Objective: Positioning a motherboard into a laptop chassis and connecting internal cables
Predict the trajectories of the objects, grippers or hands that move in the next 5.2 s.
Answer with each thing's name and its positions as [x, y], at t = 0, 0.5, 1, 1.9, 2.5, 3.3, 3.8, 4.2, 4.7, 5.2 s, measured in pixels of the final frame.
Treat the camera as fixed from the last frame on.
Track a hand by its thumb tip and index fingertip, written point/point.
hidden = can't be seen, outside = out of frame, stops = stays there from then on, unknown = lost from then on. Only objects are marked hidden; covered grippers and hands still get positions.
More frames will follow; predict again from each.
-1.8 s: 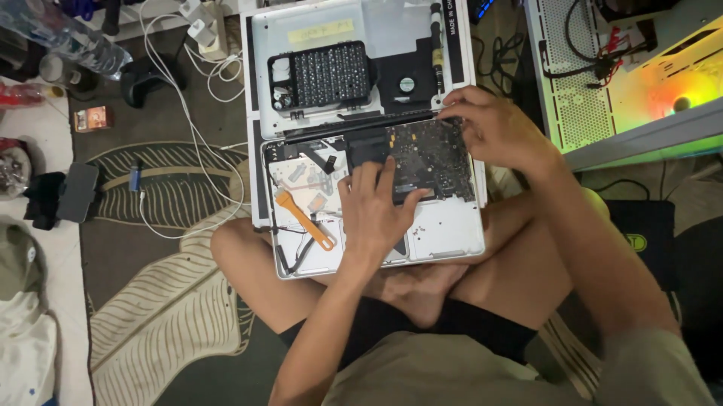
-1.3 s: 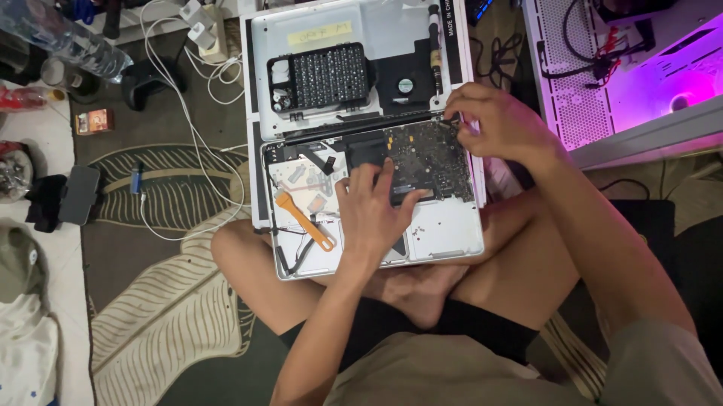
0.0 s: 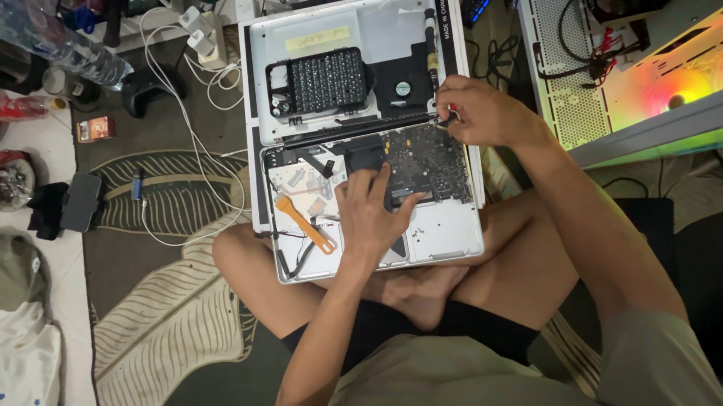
left hand: [421, 195]/[389, 165] [423, 195]/[390, 164] [424, 196]/[391, 164] [423, 196]/[391, 165] [423, 192]/[388, 167] [432, 166]/[414, 135] [446, 138]/[434, 117] [444, 121]/[444, 115] [444, 119]/[446, 117] [438, 119]/[443, 122]
right hand: [455, 130]/[451, 123] [463, 131]/[451, 120] [457, 156]/[458, 141] [456, 154]/[456, 140] [454, 156]/[454, 140] [447, 166]/[445, 150] [448, 120]/[453, 111] stops

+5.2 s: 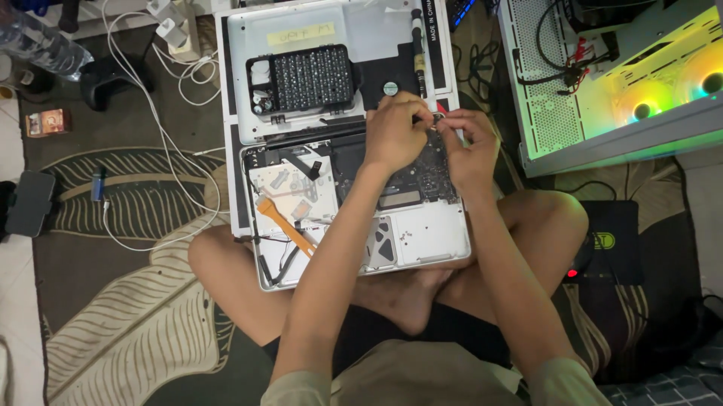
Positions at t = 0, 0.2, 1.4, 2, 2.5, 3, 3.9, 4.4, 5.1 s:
right hand: [438, 125]/[441, 123] [436, 124]/[440, 121] [437, 127]/[438, 120] [440, 128]/[439, 121] [440, 128]/[437, 121] [437, 126]/[436, 121] [557, 262]/[578, 252] stops

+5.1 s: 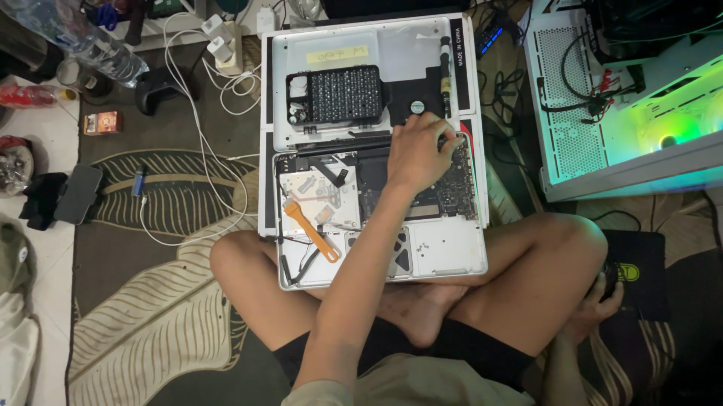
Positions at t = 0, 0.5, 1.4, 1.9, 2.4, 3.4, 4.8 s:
right hand: [578, 282]/[599, 275] [577, 283]/[600, 273] [579, 283]/[601, 273] [576, 280]/[601, 273] [582, 279]/[603, 272] [596, 280]/[610, 275] [584, 283]/[627, 285]

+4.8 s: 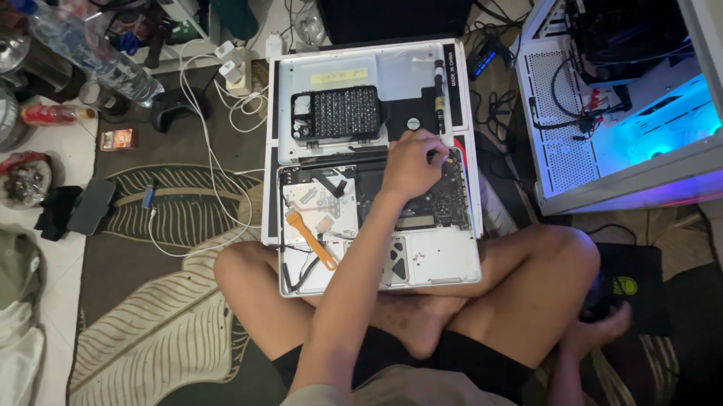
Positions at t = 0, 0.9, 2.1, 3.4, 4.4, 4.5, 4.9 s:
right hand: [585, 301]/[628, 303] [446, 174]/[452, 157] [445, 171]/[452, 160] [444, 168]/[452, 161] [449, 168]/[452, 159] [468, 173]/[476, 162] [597, 293]/[625, 287]

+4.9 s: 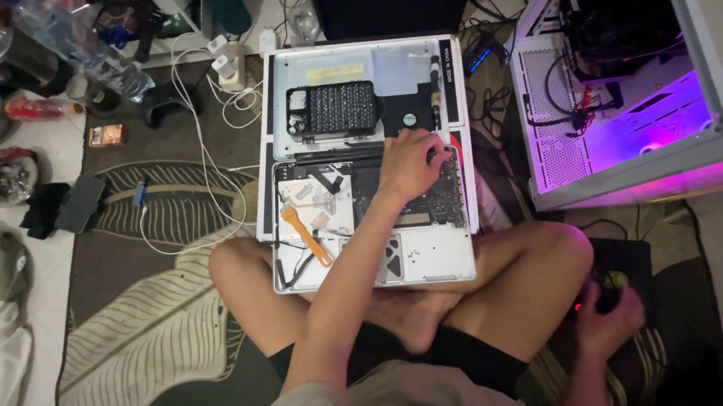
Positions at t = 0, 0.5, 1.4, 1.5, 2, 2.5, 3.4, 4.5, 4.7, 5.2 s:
right hand: [593, 288]/[621, 282] [566, 291]/[597, 278] [570, 293]/[596, 280] [569, 292]/[595, 280] [574, 290]/[601, 280] [575, 290]/[599, 279] [579, 289]/[602, 281] [591, 286]/[607, 284] [570, 293]/[597, 279] [576, 289]/[601, 278]

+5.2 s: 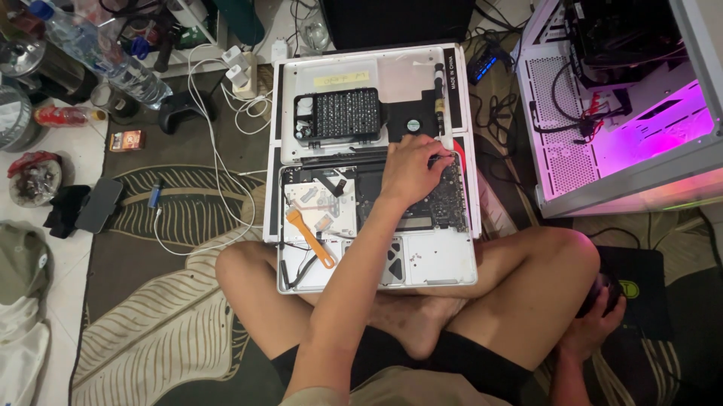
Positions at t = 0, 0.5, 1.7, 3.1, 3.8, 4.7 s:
right hand: [581, 299]/[607, 288] [575, 301]/[604, 289] [581, 293]/[610, 281] [582, 293]/[605, 281] [600, 287]/[615, 288] [586, 290]/[601, 281]

